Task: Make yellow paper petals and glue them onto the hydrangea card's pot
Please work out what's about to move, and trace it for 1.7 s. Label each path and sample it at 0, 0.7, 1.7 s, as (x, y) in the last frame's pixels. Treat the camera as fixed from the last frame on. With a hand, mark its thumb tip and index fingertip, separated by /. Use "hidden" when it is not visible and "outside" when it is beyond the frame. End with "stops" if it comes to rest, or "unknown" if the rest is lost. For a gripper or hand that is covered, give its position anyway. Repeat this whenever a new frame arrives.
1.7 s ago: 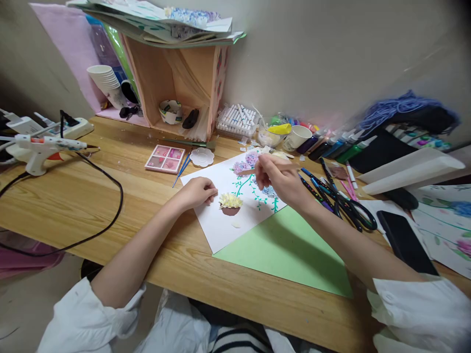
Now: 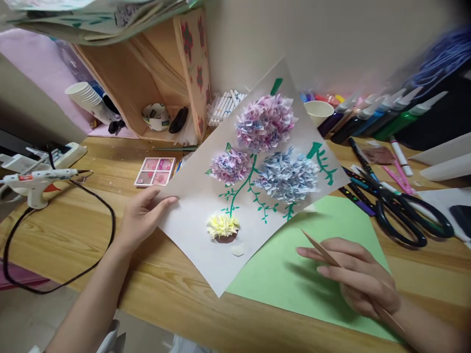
white hydrangea card: (246, 183) (200, 204) (226, 210)
pointed wooden stick: (348, 250) (364, 238) (334, 159)
left hand: (173, 199)/(170, 201) (166, 239)/(169, 239) (191, 219)/(185, 201)

